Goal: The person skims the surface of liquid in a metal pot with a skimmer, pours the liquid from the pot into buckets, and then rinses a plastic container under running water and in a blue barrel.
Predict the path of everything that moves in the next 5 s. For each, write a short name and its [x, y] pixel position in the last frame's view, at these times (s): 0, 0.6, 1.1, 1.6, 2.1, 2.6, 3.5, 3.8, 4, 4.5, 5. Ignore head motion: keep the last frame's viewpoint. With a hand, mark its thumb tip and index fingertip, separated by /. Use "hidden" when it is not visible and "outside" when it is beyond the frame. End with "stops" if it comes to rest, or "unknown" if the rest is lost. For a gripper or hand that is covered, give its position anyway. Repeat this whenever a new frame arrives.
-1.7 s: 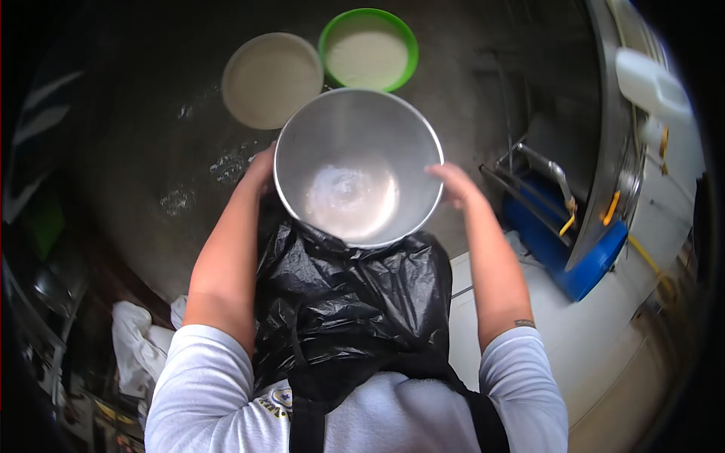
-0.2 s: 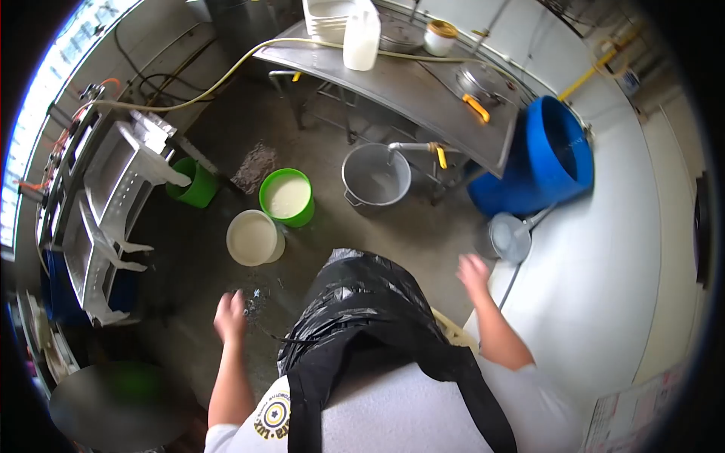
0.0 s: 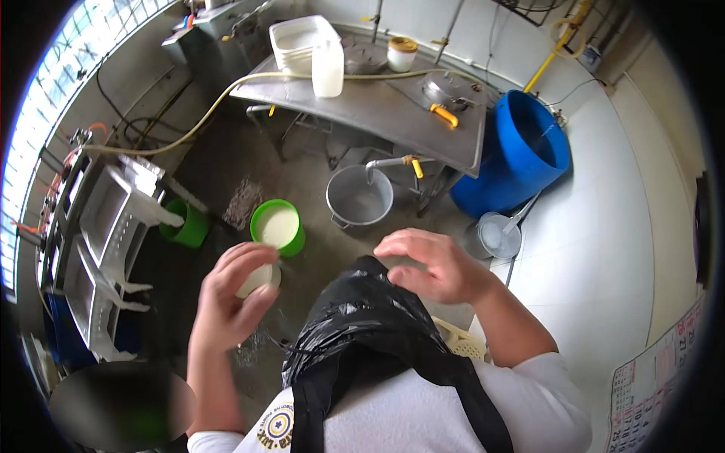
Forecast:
white plastic jug scoop: [327, 68] [327, 68] [327, 68] [336, 68] [521, 90] [515, 151] [541, 126] [554, 135] [537, 159] [490, 168] [480, 148]
left hand: [275, 286]/[271, 258] [418, 240]/[406, 233] [406, 153]/[388, 149] [339, 53]/[321, 54] [539, 93]/[531, 93] [499, 166]/[492, 174] [476, 169]/[468, 174] [458, 170]/[442, 170] [464, 165]/[449, 163] [433, 162]/[436, 163] [415, 136]/[424, 132]
right hand: [393, 275]/[386, 253] [496, 341]/[499, 342] [526, 225]/[524, 226] [516, 149]/[516, 151] [528, 97]/[533, 92] [522, 158]/[523, 157] [550, 118]/[554, 124] [567, 116]/[567, 118] [544, 137]/[543, 125] [480, 152]/[471, 139] [463, 127]/[461, 121]

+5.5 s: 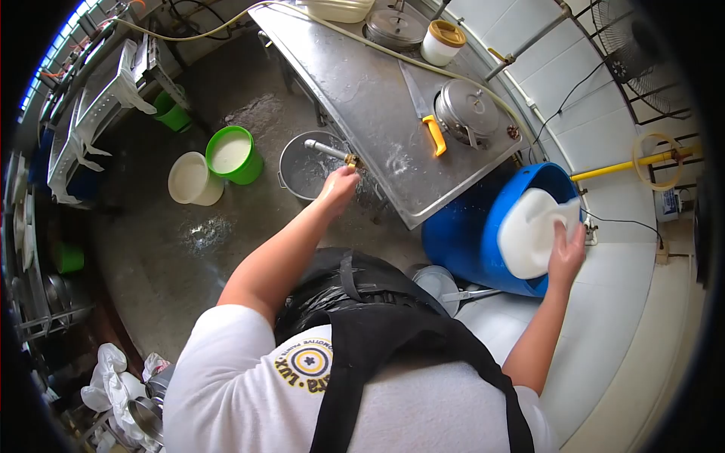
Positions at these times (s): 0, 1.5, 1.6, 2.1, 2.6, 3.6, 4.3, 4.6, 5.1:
white plastic jug scoop: [536, 232] [550, 241] [556, 247] [346, 323] [212, 388] [84, 242] [68, 258] [53, 252] [37, 234]
left hand: [356, 176]/[358, 171] [329, 313]/[319, 312] [327, 312]/[320, 310] [275, 315]/[271, 307] [219, 385]/[216, 383] [111, 363]/[116, 364] [69, 313]/[70, 314] [52, 293]/[53, 294] [38, 264]/[40, 267]
right hand: [557, 221]/[567, 223] [563, 239]/[562, 237] [569, 244]/[572, 234] [338, 328]/[324, 306] [229, 399]/[209, 384] [70, 212]/[76, 214] [67, 251]/[68, 245] [53, 247]/[54, 244] [37, 228]/[39, 226]

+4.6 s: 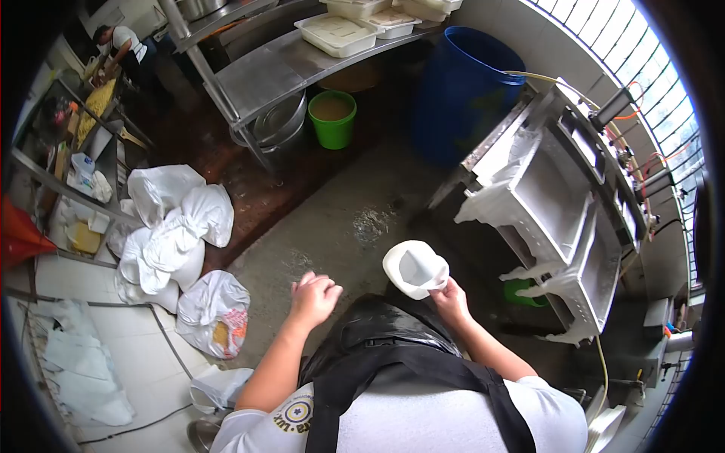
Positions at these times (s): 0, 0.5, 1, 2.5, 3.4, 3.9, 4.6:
white plastic jug scoop: [415, 268] [416, 143] [420, 62] [460, 72] [413, 23] [354, 58] [438, 36]
left hand: [334, 289]/[329, 280] [360, 162]/[350, 159] [361, 97]/[355, 98] [393, 53]/[387, 58] [376, 57]/[365, 62] [305, 119]/[303, 129] [328, 81]/[328, 86]
right hand: [430, 286]/[432, 279] [431, 150]/[432, 149] [436, 71]/[437, 71] [462, 74]/[466, 75] [416, 20]/[406, 11] [344, 59]/[331, 56] [412, 24]/[421, 22]

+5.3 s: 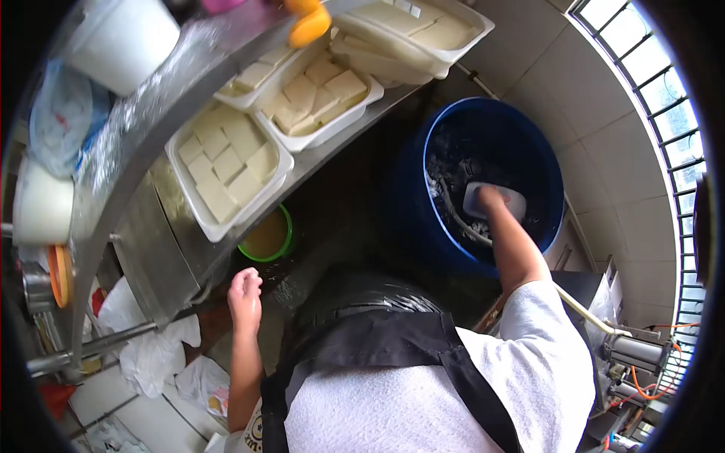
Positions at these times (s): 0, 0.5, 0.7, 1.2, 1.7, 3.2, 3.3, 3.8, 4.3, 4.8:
white plastic jug scoop: [495, 202] [455, 186] [479, 180] [572, 211] [460, 354] outside outside outside [484, 189] [484, 189]
left hand: [253, 274]/[256, 271] [306, 244]/[304, 241] [326, 226]/[323, 222] [320, 227]/[321, 224] [282, 289]/[286, 284] [310, 425]/[310, 417] [306, 425]/[306, 417] [260, 419]/[260, 410] [232, 398]/[238, 396] [271, 426]/[275, 415]
right hand: [478, 204]/[481, 199] [453, 196]/[461, 191] [499, 164]/[500, 172] [619, 232]/[610, 229] [515, 358]/[499, 342] outside outside outside [310, 433]/[317, 427] outside/[316, 446]

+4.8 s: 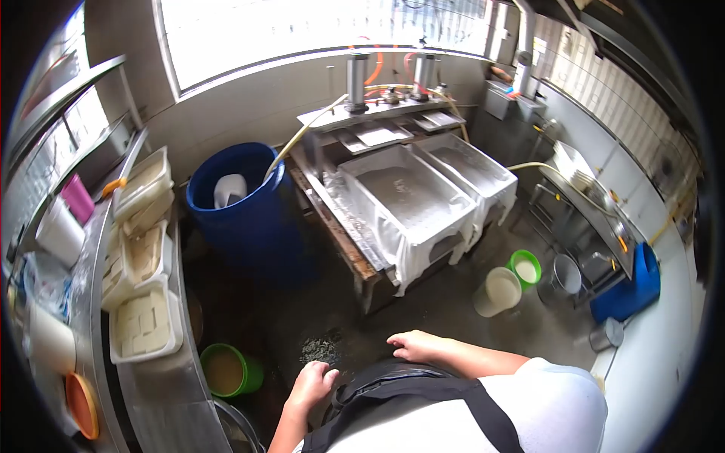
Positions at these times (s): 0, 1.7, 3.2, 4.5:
left hand: [338, 374]/[330, 369] [404, 356]/[393, 350] [472, 333]/[468, 328] [473, 337]/[467, 333]
right hand: [394, 355]/[388, 341] [487, 345]/[485, 335] [484, 325]/[473, 340] [479, 333]/[469, 342]

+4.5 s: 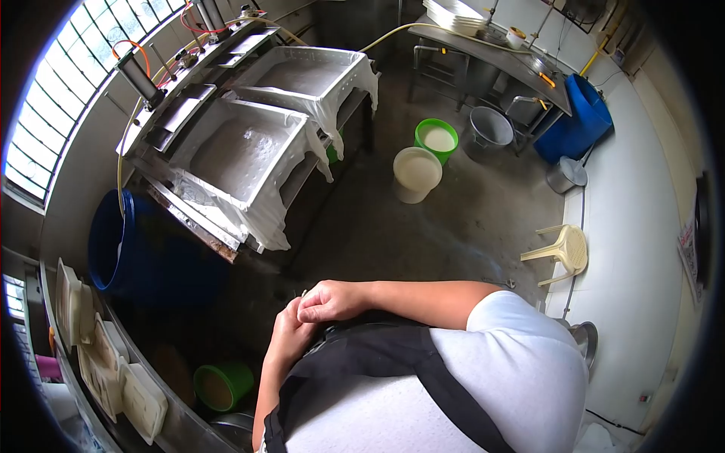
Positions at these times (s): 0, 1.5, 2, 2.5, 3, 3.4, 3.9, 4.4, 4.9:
left hand: [317, 313]/[312, 306] [242, 346]/[242, 341] [233, 324]/[229, 323] [260, 327]/[257, 330] [280, 363]/[277, 366] [315, 410]/[307, 410] [353, 439]/[344, 438] [359, 452]/[350, 452] [353, 452]/[344, 452]
right hand: [303, 320]/[308, 325] [230, 346]/[239, 351] [218, 330]/[227, 333] [246, 339]/[258, 341] [274, 378]/[286, 375] [312, 427]/[321, 422] outside/[359, 450] outside outside

